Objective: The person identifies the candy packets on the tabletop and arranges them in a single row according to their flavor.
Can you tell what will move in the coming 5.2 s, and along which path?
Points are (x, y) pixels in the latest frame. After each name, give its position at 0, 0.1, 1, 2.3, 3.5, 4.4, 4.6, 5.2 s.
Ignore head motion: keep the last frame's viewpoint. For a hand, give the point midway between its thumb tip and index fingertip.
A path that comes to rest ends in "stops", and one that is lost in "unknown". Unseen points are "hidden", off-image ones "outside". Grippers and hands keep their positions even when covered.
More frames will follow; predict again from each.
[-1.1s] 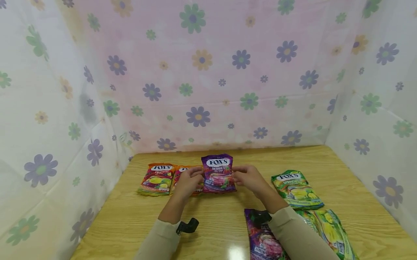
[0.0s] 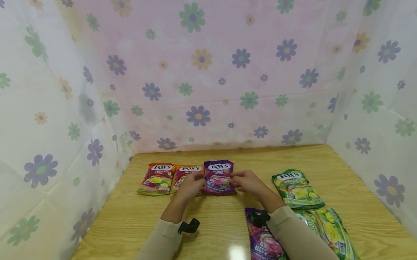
left hand: (202, 177) (201, 176) (203, 181) (204, 179) (228, 198) (243, 223) (244, 222) (240, 217)
right hand: (226, 177) (226, 177) (226, 179) (226, 180) (263, 193) (284, 218) (280, 219) (271, 216)

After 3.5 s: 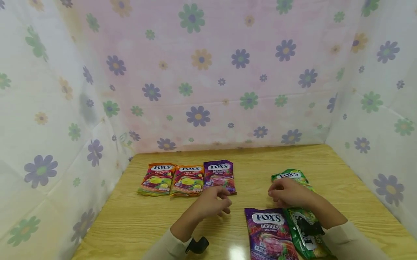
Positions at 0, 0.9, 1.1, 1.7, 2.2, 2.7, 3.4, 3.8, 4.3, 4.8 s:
purple Fox's berries candy packet: (270, 235) (270, 235) (269, 236) (264, 233) (260, 225) (261, 226) (261, 225) (261, 224) (260, 221) (261, 213)
left hand: (228, 197) (243, 222) (244, 222) (240, 217) (235, 213) (237, 220) (238, 223) (238, 222) (238, 220) (238, 210)
right hand: (263, 193) (284, 218) (280, 218) (271, 215) (270, 211) (270, 218) (269, 218) (269, 216) (268, 213) (268, 204)

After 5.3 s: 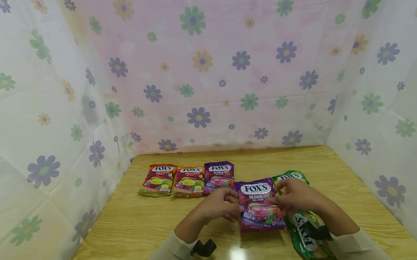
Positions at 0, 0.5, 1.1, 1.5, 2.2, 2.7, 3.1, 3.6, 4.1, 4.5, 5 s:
purple Fox's berries candy packet: (259, 205) (258, 195) (255, 182) (252, 178) (251, 176) (250, 177) stops
left hand: (237, 202) (235, 191) (235, 179) (233, 175) (232, 175) (233, 177) stops
right hand: (267, 197) (265, 188) (263, 175) (261, 172) (258, 171) (257, 174) (256, 175) (256, 177) stops

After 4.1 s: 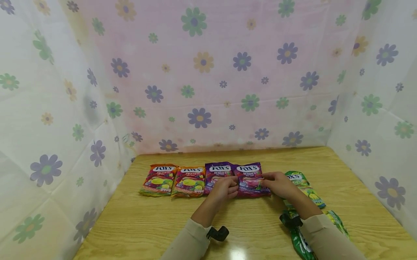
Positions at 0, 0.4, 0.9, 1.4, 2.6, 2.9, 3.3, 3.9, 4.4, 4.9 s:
green Fox's candy packet: (305, 188) (305, 188) (305, 188) (305, 188) (305, 188) (305, 188) (305, 188) (305, 188) (298, 193) (297, 193)
left hand: (232, 180) (233, 181) (232, 180) (232, 179) (250, 180) (261, 186) (268, 188) (277, 192) (281, 195) (280, 195)
right hand: (256, 179) (255, 180) (255, 180) (256, 180) (279, 172) (290, 172) (300, 170) (307, 176) (302, 182) (302, 183)

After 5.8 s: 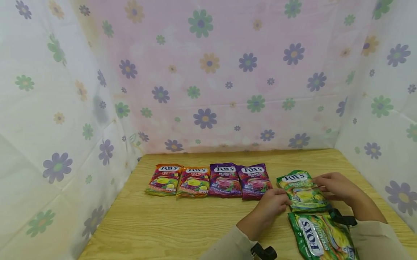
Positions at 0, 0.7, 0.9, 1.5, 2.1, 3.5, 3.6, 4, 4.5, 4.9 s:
green Fox's candy packet: (302, 191) (301, 185) (300, 182) (295, 177) (290, 177) (288, 180) stops
left hand: (286, 196) (285, 190) (283, 186) (278, 179) (274, 177) (273, 179) (273, 179) (274, 181) (281, 190) (284, 218)
right hand: (309, 179) (307, 173) (306, 170) (301, 167) (295, 167) (294, 171) (294, 172) (295, 172) (301, 175) (317, 195)

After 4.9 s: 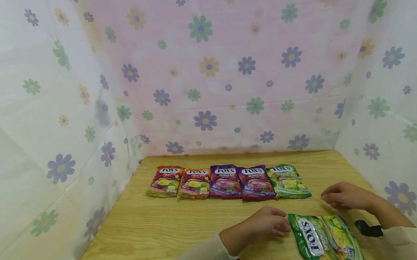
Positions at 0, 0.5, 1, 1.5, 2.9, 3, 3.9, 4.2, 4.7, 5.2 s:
green Fox's candy packet: (324, 237) (324, 237) (325, 235) (324, 231) (320, 230) (320, 230) (324, 221) (324, 212) (321, 195) (318, 181)
left hand: (284, 218) outside unknown
right hand: (317, 196) (325, 207) (318, 210) (322, 213) (327, 219) (327, 219) (330, 210) (329, 201) (328, 183) (324, 171)

